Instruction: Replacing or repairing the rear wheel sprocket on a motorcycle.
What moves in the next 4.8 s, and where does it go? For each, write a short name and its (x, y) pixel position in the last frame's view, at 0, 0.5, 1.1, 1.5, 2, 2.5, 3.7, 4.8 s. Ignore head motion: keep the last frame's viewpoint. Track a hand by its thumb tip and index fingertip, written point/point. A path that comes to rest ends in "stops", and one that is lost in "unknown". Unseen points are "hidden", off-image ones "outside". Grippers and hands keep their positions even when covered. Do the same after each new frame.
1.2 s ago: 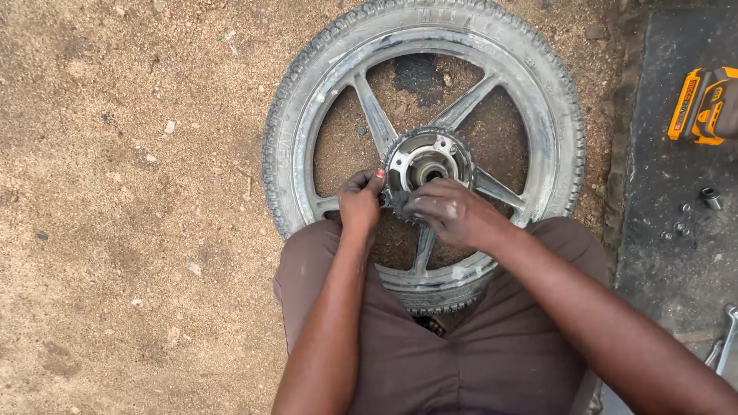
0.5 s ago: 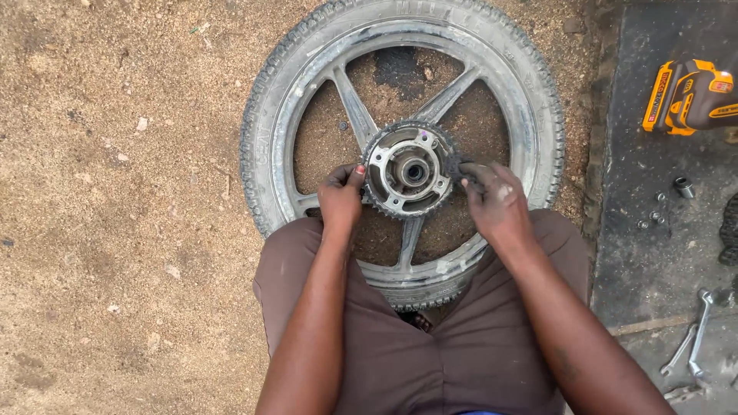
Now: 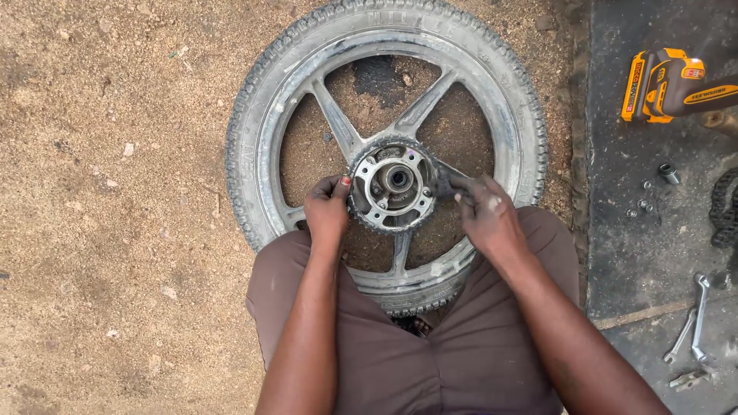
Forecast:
toothed metal sprocket: (392, 186) (393, 187) (399, 190) (395, 185) (397, 186) (412, 202) (366, 216) (375, 219)
dark greasy rag: (445, 184) (484, 172) (463, 164) (378, 167) (403, 220) (480, 208) (469, 224) (373, 181)
left hand: (347, 183)/(346, 185) (345, 180)/(346, 181) (351, 182)/(351, 184) (346, 178)/(352, 188) (348, 174)/(348, 176) (350, 183)/(350, 184) (288, 204)/(383, 179) (308, 203)/(383, 188)
right hand: (464, 204)/(455, 185) (482, 180)/(481, 181) (476, 171)/(467, 154) (378, 181)/(378, 163) (400, 226)/(401, 213) (456, 216)/(456, 214) (473, 221)/(479, 197) (371, 185)/(375, 174)

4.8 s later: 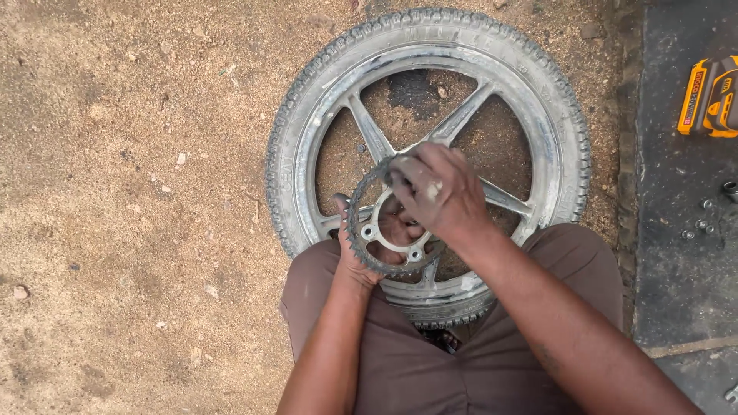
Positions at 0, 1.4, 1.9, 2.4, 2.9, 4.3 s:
toothed metal sprocket: (398, 216) (399, 212) (388, 206) (391, 207) (394, 200) (472, 224)
dark greasy rag: (398, 175) (461, 183) (451, 229) (450, 225) (487, 234) (530, 275)
left hand: (333, 197)/(408, 185) (334, 183)/(409, 178) (321, 190)/(396, 176) (318, 192)/(401, 178) (320, 182)/(400, 171) (399, 200)/(391, 192)
right hand: (396, 179)/(400, 168) (462, 155)/(460, 153) (457, 232)/(454, 223) (447, 224)/(447, 206) (474, 209)/(478, 199) (530, 231)/(518, 224)

